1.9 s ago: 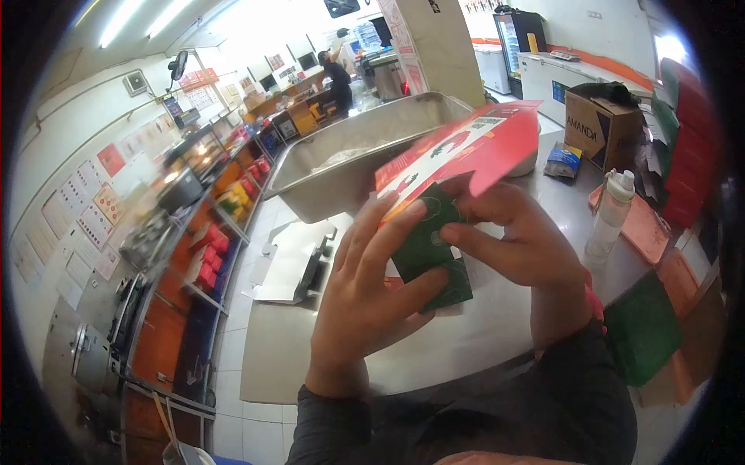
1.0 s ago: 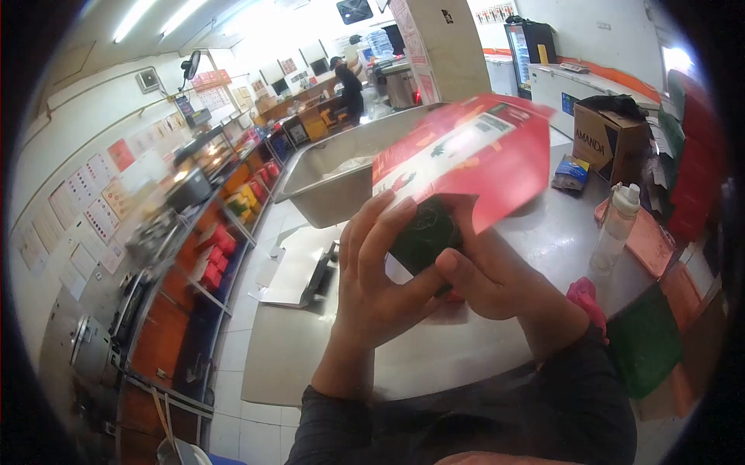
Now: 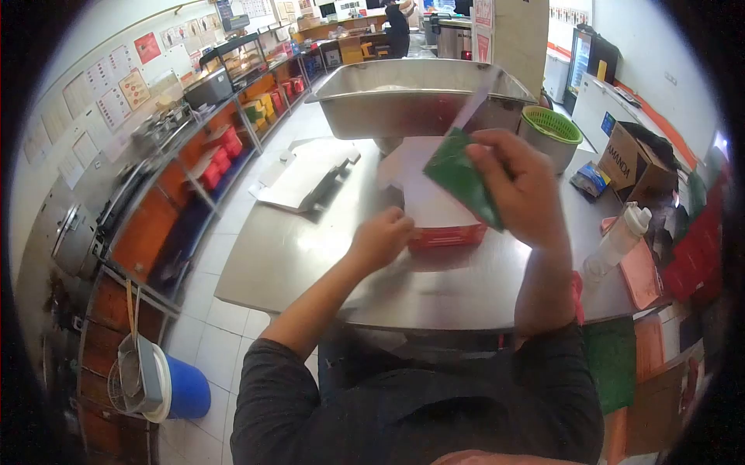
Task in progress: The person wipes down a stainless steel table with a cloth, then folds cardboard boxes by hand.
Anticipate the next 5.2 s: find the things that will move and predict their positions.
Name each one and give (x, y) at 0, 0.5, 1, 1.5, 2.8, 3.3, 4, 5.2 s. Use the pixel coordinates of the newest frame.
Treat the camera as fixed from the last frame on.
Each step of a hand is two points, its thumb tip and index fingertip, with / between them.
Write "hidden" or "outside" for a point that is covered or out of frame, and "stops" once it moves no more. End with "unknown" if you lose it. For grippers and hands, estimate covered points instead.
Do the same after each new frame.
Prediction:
red and green cardboard food box: (463, 163) (426, 163) (420, 176) (423, 180) (423, 180) (421, 180) (432, 186) (440, 183)
stack of nested red cardboard boxes: (445, 227) (442, 222) (433, 233) (432, 233) (430, 231) (432, 233) (440, 236) (446, 235)
left hand: (409, 235)/(409, 228) (433, 236)/(423, 221) (427, 232)/(422, 218) (422, 229)/(415, 209) (419, 222)/(412, 211) (419, 224)/(407, 209) (425, 233)/(420, 219) (423, 228)/(416, 207)
right hand: (477, 151)/(477, 143) (432, 157)/(441, 157) (416, 195)/(423, 183) (419, 197)/(422, 186) (421, 203)/(418, 190) (426, 200)/(427, 195) (435, 190)/(434, 184) (432, 207)/(434, 209)

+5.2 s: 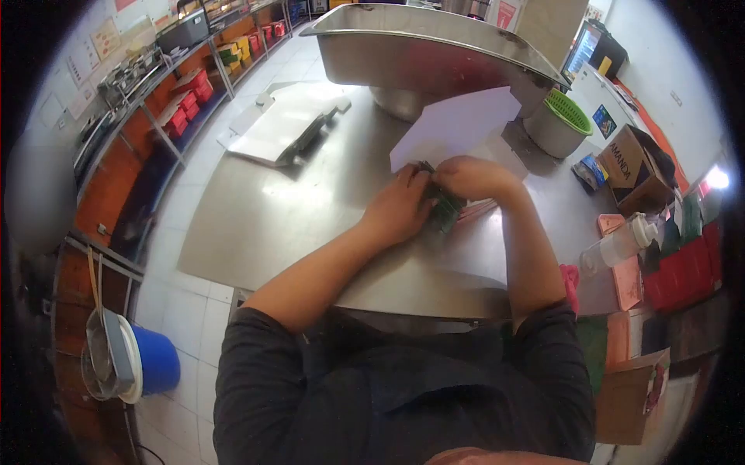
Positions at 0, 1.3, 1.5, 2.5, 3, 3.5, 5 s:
red and green cardboard food box: (456, 151) (459, 158) (455, 154) (428, 142) (442, 150) (449, 143) (452, 153)
stack of nested red cardboard boxes: (456, 212) (458, 212) (456, 208) (433, 196) (424, 203) (436, 210) (440, 211)
left hand: (431, 201)/(425, 174) (444, 222)/(414, 164) (446, 220)/(414, 164) (417, 193)/(380, 146) (396, 171)/(383, 143) (446, 190)/(459, 160) (439, 193)/(456, 172)
right hand: (444, 177)/(442, 179) (497, 151)/(496, 144) (494, 147)/(496, 140) (474, 145)/(473, 137) (490, 160)/(487, 175) (463, 212)/(459, 197) (455, 222)/(454, 209)

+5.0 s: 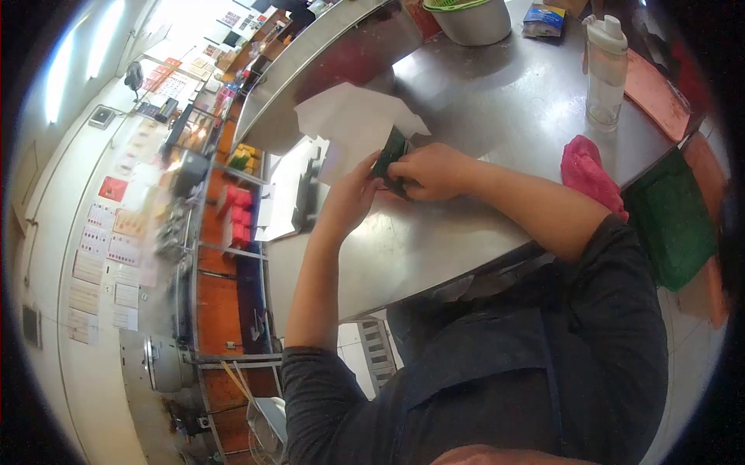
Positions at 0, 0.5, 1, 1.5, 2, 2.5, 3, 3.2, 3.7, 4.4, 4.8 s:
red and green cardboard food box: (361, 145) (358, 146) (361, 146) (367, 153) (373, 153) (363, 165) (371, 173) (366, 174) (368, 173) (368, 173) (371, 163)
stack of nested red cardboard boxes: (390, 192) (386, 191) (390, 190) (388, 201) (394, 199) (389, 211) (390, 217) (385, 218) (388, 221) (393, 217) (392, 203)
left hand: (378, 181)/(378, 153) (372, 184)/(376, 155) (381, 188)/(380, 158) (354, 177)/(340, 151) (350, 185)/(336, 165) (381, 158)/(388, 145) (376, 170)/(384, 162) (375, 173)/(384, 164) (384, 169)/(382, 147) (337, 190)/(331, 176) (339, 188)/(346, 176)
right hand: (410, 190)/(403, 180) (402, 197)/(401, 185) (397, 193)/(402, 184) (403, 152)/(411, 144) (409, 135)/(405, 127) (425, 159)/(421, 159) (414, 179)/(403, 170) (412, 178)/(405, 171) (411, 166)/(406, 160) (400, 153)/(396, 137) (401, 156)/(395, 131)

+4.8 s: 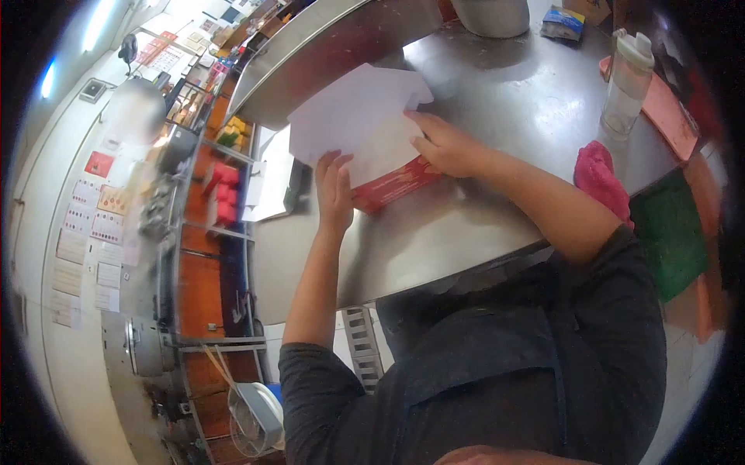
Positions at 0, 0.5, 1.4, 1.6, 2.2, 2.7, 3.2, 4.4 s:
red and green cardboard food box: (378, 145) (381, 138) (391, 135) (392, 134) (390, 132) (387, 134) (387, 133) hidden
red and green cardboard food box: (270, 177) (270, 177) (270, 177) (270, 177) (270, 172) (272, 171) (279, 165) (134, 277)
left hand: (342, 169)/(348, 157) (347, 164)/(352, 151) (348, 160)/(347, 144) (351, 160)/(351, 147) (292, 182)/(277, 182) (283, 191)/(287, 195) (276, 196)/(273, 197) (235, 246)/(215, 233)
right hand: (413, 141)/(406, 114) (419, 120)/(417, 104) (428, 101)/(433, 103) (425, 106)/(429, 101) (429, 99)/(431, 99) (425, 106)/(431, 107) (426, 110)/(434, 108) (269, 237)/(171, 183)

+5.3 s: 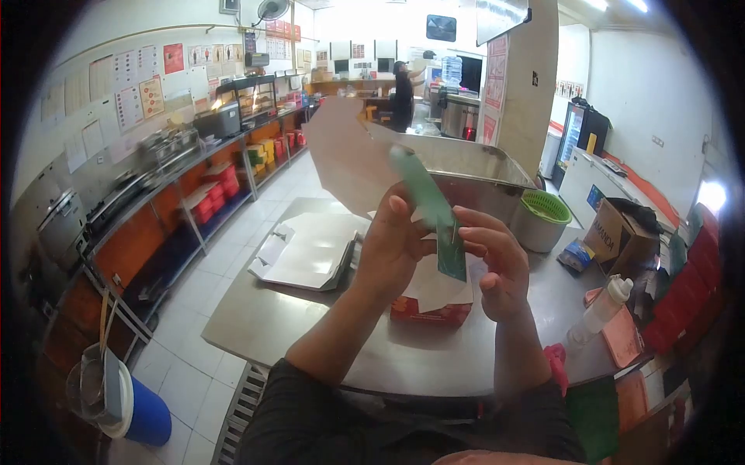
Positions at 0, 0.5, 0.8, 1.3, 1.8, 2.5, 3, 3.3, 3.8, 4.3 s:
red and green cardboard food box: (402, 203) (418, 222) (427, 232) (402, 220) (406, 214) (396, 215) (385, 220) (402, 244) (424, 231) (411, 240)
left hand: (394, 198)/(426, 185) (420, 206)/(446, 223) (467, 247)/(469, 247) (489, 292)/(477, 273) (466, 273)/(454, 272) (440, 271)/(452, 244) (423, 263)/(447, 229) (406, 267)/(420, 229) (427, 228)/(433, 207) (420, 251)/(428, 226)
right hand: (489, 286)/(463, 228) (495, 262)/(465, 211) (498, 251)/(463, 229) (483, 265)/(486, 259) (478, 274)/(477, 271) (460, 286)/(473, 275) (457, 312)/(463, 260) (454, 305)/(474, 258) (498, 291)/(502, 248) (485, 307)/(484, 274)

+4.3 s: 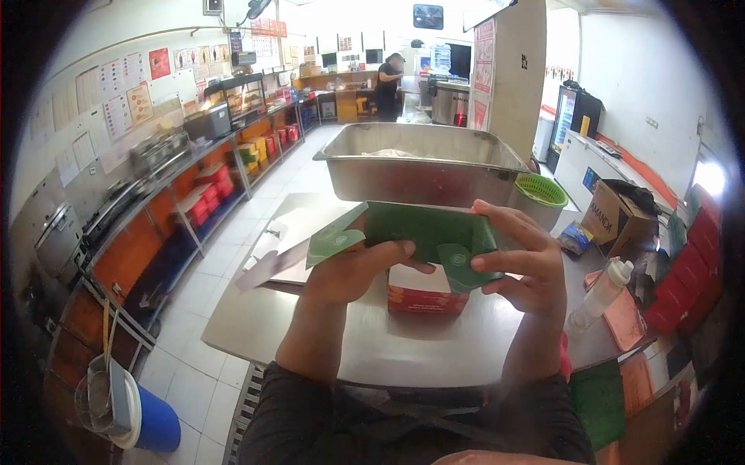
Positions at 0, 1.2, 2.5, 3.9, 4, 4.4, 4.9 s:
red and green cardboard food box: (396, 230) (396, 211) (402, 228) (458, 229) (476, 253) (485, 237) (494, 206)
left hand: (409, 241)/(417, 215) (424, 238)/(418, 209) (425, 239)/(432, 219) (448, 290)/(465, 266) (449, 319)/(464, 303) (448, 293)/(450, 251) (446, 231)/(451, 198)
right hand: (480, 296)/(477, 262) (473, 293)/(474, 251) (477, 299)/(473, 254) (510, 284)/(511, 220) (513, 255)/(506, 207) (517, 213)/(522, 207) (547, 203)/(553, 196)

